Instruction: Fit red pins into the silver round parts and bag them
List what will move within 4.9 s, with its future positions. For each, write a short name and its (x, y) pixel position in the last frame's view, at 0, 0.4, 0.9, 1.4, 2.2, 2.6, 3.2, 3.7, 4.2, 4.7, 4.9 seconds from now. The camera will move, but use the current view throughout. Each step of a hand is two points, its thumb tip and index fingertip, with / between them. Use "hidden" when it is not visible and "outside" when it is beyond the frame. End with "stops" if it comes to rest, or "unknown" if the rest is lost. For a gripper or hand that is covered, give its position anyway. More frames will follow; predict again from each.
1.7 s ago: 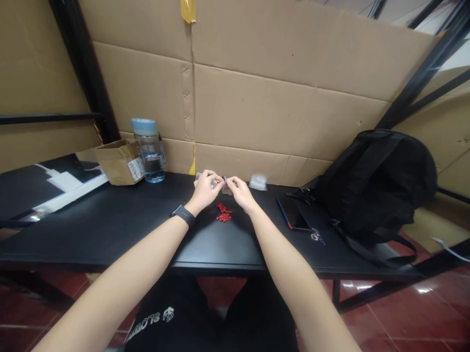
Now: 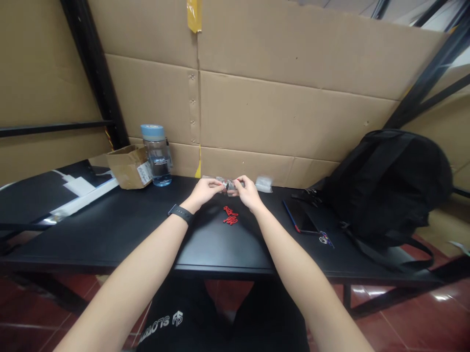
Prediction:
silver round part: (230, 186) (227, 186) (247, 187) (245, 192) (246, 198) (247, 196) (246, 196) (245, 198) (243, 194) (240, 192) (238, 188)
left hand: (226, 188)/(224, 187) (226, 188)/(225, 187) (231, 194)/(232, 193) (228, 199)/(228, 200) (234, 202)/(233, 203) (234, 204)/(234, 204) (234, 203)/(235, 205) (234, 204)/(234, 204) (235, 209)/(235, 205) (233, 198)/(235, 201) (223, 195)/(232, 189)
right hand: (233, 181)/(235, 184) (227, 186)/(228, 183) (238, 194)/(240, 185) (239, 199)/(239, 191) (239, 209)/(244, 204) (240, 207)/(245, 202) (241, 208)/(243, 202) (240, 209)/(242, 203) (238, 205)/(239, 198) (237, 198)/(240, 191) (247, 197)/(243, 194)

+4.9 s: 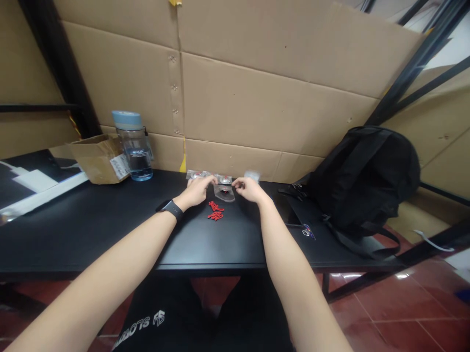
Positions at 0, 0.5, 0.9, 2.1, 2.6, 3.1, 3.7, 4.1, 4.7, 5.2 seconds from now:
silver round part: hidden hidden hidden (244, 193) (244, 193) (245, 191) (246, 189) (241, 183) (221, 180) (218, 179)
red pin: hidden hidden hidden hidden (214, 202) (207, 190) (210, 185) (211, 182) (213, 180) (214, 179)
left hand: (209, 189)/(219, 183) (216, 189)/(213, 194) (214, 190)/(215, 188) (208, 204)/(217, 201) (213, 204)/(211, 204) (211, 195)/(209, 190) (209, 188)/(209, 190) (213, 184)/(209, 185) (213, 181)/(216, 181) (213, 181)/(215, 180)
right hand: (234, 192)/(230, 189) (228, 191)/(233, 195) (226, 196)/(221, 190) (253, 190)/(250, 189) (248, 183)/(244, 177) (232, 197)/(230, 188) (244, 196)/(243, 191) (237, 190)/(236, 177) (212, 187)/(217, 176) (214, 182)/(221, 179)

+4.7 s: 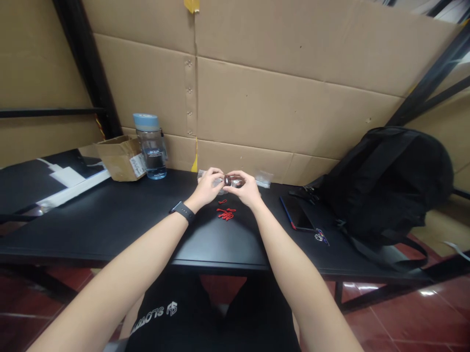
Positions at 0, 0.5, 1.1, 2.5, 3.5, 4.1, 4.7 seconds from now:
silver round part: (232, 181) (228, 179) (229, 181) (229, 181) (227, 188) (199, 200) hidden
red pin: (222, 201) (222, 201) (222, 201) (222, 201) (222, 201) (222, 201) (223, 191)
left hand: (224, 182)/(226, 182) (224, 182)/(226, 181) (227, 183)/(227, 185) (227, 182)/(226, 184) (226, 192)/(228, 190) (205, 197)/(204, 193) (223, 199)/(221, 203)
right hand: (223, 187)/(227, 176) (225, 183)/(231, 180) (231, 176)/(229, 189) (225, 185)/(227, 189) (229, 188)/(228, 191) (247, 198)/(248, 189) (252, 199)/(251, 191)

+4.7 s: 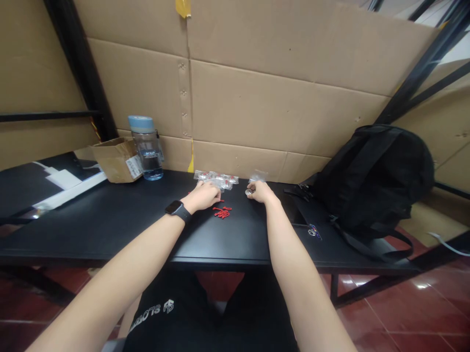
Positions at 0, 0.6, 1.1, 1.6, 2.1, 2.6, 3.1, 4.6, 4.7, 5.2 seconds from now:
silver round part: (251, 189) (229, 179) (222, 179) (219, 178) (222, 179) (223, 188) (224, 197) (231, 184) (232, 186) (237, 191)
small clear plastic bag: (212, 186) (212, 186) (212, 186) (212, 186) (212, 186) (212, 186) (212, 186) (214, 185) (215, 185) (225, 191)
red pin: (219, 190) (219, 179) hidden hidden hidden hidden hidden hidden hidden hidden
left hand: (219, 198)/(217, 202) (218, 180)/(219, 182) (218, 177)/(219, 179) (219, 178)/(220, 180) (220, 179)/(220, 180) (223, 191)/(222, 190) (193, 200)/(191, 199) (208, 196)/(209, 194) (208, 198)/(213, 195) (219, 202)/(226, 200)
right hand: (248, 198)/(247, 189) (223, 185)/(224, 174) (218, 185)/(221, 175) (219, 181)/(223, 179) (222, 180)/(223, 182) (224, 182)/(224, 186) (225, 199)/(223, 193) (226, 192)/(225, 181) (227, 195)/(226, 183) (232, 203)/(233, 194)

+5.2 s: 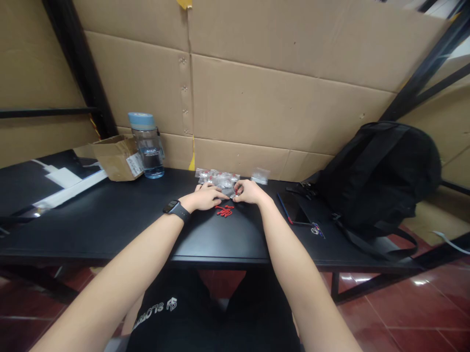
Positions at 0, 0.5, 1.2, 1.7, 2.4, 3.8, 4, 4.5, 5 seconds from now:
silver round part: (239, 190) (239, 190) (232, 189) (227, 185) (224, 183) (228, 179) (238, 172) (239, 182) (242, 184)
small clear plastic bag: (227, 190) (228, 190) (224, 188) (222, 185) (223, 184) (227, 179) (237, 172) (238, 182) (242, 184)
small clear plastic bag: hidden hidden hidden hidden hidden (224, 190) (225, 188) (203, 193) (211, 189)
left hand: (221, 201)/(228, 198) (219, 200)/(228, 199) (219, 200)/(229, 201) (212, 196)/(223, 201) (213, 196)/(219, 190) (221, 179)/(221, 171) (223, 184)/(225, 183) (205, 189)/(193, 198) (205, 190)/(210, 191)
right hand: (235, 201)/(235, 192) (233, 203)/(237, 195) (231, 194)/(229, 193) (224, 192)/(225, 185) (229, 191)/(230, 191) (230, 183)/(231, 179) (241, 174)/(241, 171) (244, 182)/(242, 178) (250, 196)/(248, 188)

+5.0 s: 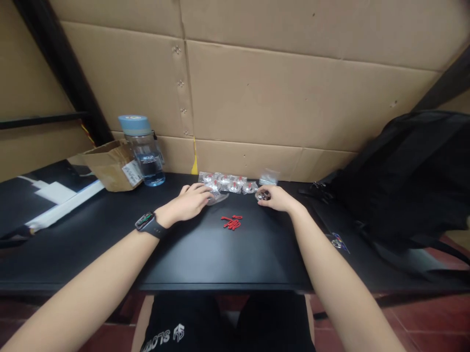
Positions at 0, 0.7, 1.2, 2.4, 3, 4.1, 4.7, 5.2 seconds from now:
silver round part: (263, 195) (264, 195) (260, 186) (232, 190) (232, 189) (237, 206) stops
silver round part: hidden hidden (265, 200) hidden hidden (263, 198) (238, 187) (233, 188)
small clear plastic bag: (216, 198) (204, 193) (204, 193) (204, 193) (204, 193) (204, 193) hidden hidden
red pin: hidden hidden (233, 182) (227, 191) (229, 192) (237, 205) (237, 205) hidden
red pin: hidden hidden hidden hidden hidden (229, 221) (230, 191) (228, 189)
left hand: (209, 199)/(215, 199) (242, 217)/(241, 218) (234, 192)/(234, 195) (228, 190)/(230, 192) (229, 191)/(230, 192) (231, 220)/(227, 223) (229, 191)/(229, 193) (229, 190)/(229, 192)
right hand: (259, 202)/(256, 192) (261, 203)/(259, 194) (256, 192)/(254, 179) (228, 203)/(233, 187) (235, 193)/(233, 196) (262, 204)/(258, 197) (242, 194)/(243, 183) (231, 199)/(233, 190)

